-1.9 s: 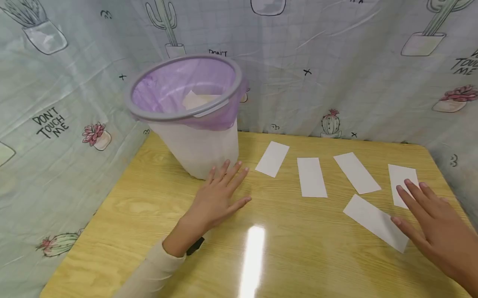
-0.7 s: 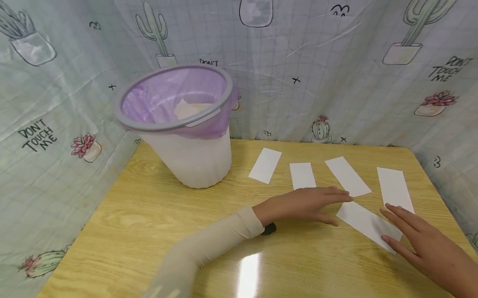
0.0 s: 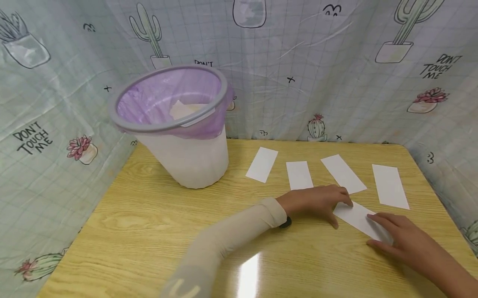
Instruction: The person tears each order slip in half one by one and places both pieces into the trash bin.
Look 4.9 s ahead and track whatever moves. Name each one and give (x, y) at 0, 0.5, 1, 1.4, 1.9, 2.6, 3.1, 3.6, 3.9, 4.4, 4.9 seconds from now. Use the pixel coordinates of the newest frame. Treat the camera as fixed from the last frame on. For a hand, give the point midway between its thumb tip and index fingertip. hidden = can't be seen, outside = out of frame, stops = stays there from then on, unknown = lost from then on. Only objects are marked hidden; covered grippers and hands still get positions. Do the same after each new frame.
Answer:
white paper order slip: (361, 221) (359, 223) (358, 218) (354, 212) (343, 199) (315, 185) (300, 178) (287, 173) (284, 171) (282, 168) (279, 168)
left hand: (345, 220) (342, 222) (342, 217) (340, 208) (341, 194) (311, 175) (297, 168) (284, 161) (279, 156) (277, 152) (274, 149)
right hand: (369, 232) (367, 235) (368, 230) (365, 216) (353, 199) (323, 179) (305, 171) (293, 163) (289, 157) stops

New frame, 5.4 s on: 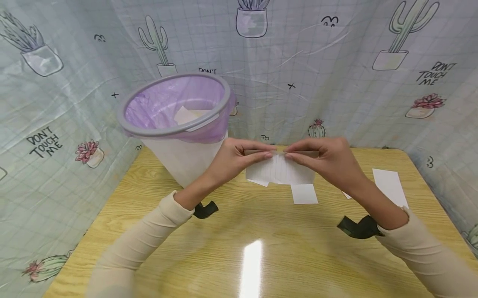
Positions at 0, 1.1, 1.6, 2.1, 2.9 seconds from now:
white paper order slip: (279, 170) (275, 163) (240, 160) (237, 154) (200, 107)
left hand: (271, 153) (258, 149) (243, 147) (240, 141) (208, 88)
right hand: (288, 157) (292, 150) (325, 134) (324, 130) (291, 101)

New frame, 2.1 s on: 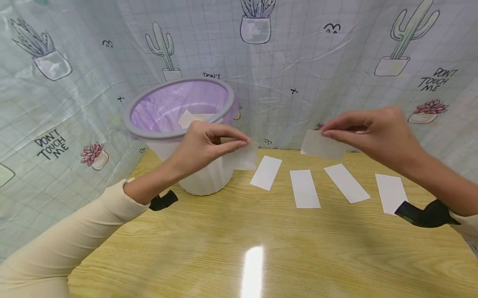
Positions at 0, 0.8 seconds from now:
white paper order slip: (240, 156) (206, 111)
left hand: (244, 144) (214, 93)
right hand: (326, 134) (294, 105)

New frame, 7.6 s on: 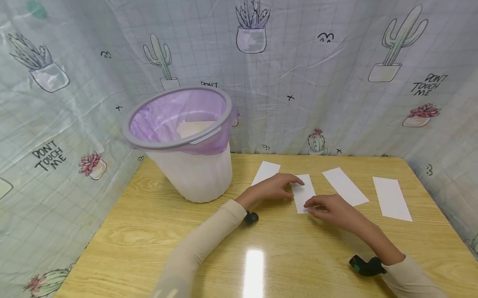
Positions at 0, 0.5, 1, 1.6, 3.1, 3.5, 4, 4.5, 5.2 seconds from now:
white paper order slip: (303, 193) (308, 194) (307, 194) (307, 193) (309, 185) (309, 186) (305, 187) (305, 187) (308, 192)
left hand: (296, 192) (297, 197) (299, 197) (299, 195) (305, 173) (306, 175) (301, 175) stops
right hand: (306, 211) (315, 204) (310, 202) (313, 199) (315, 176) (314, 177) (309, 176) (310, 175) (313, 177)

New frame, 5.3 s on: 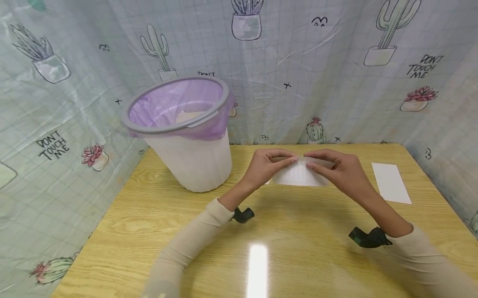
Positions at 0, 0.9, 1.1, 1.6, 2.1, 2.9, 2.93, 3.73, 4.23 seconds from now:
white paper order slip: (300, 173) (295, 168) (293, 165) (294, 167) (286, 163) (249, 157) (248, 157) (216, 154) (189, 142)
left hand: (295, 159) (273, 157) (273, 155) (275, 153) (265, 152) (242, 148) (240, 147) (205, 145) (180, 135)
right hand: (309, 161) (312, 159) (310, 157) (309, 156) (304, 154) (334, 150) (334, 150) (320, 149) (309, 139)

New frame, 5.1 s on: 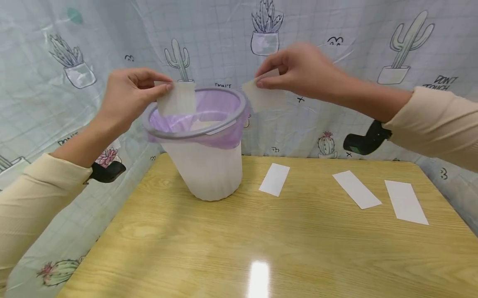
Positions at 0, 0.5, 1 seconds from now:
white paper order slip: (177, 99) (174, 84) (168, 75)
left hand: (169, 85) (166, 70) (161, 61)
right hand: (256, 83) (223, 69) (212, 44)

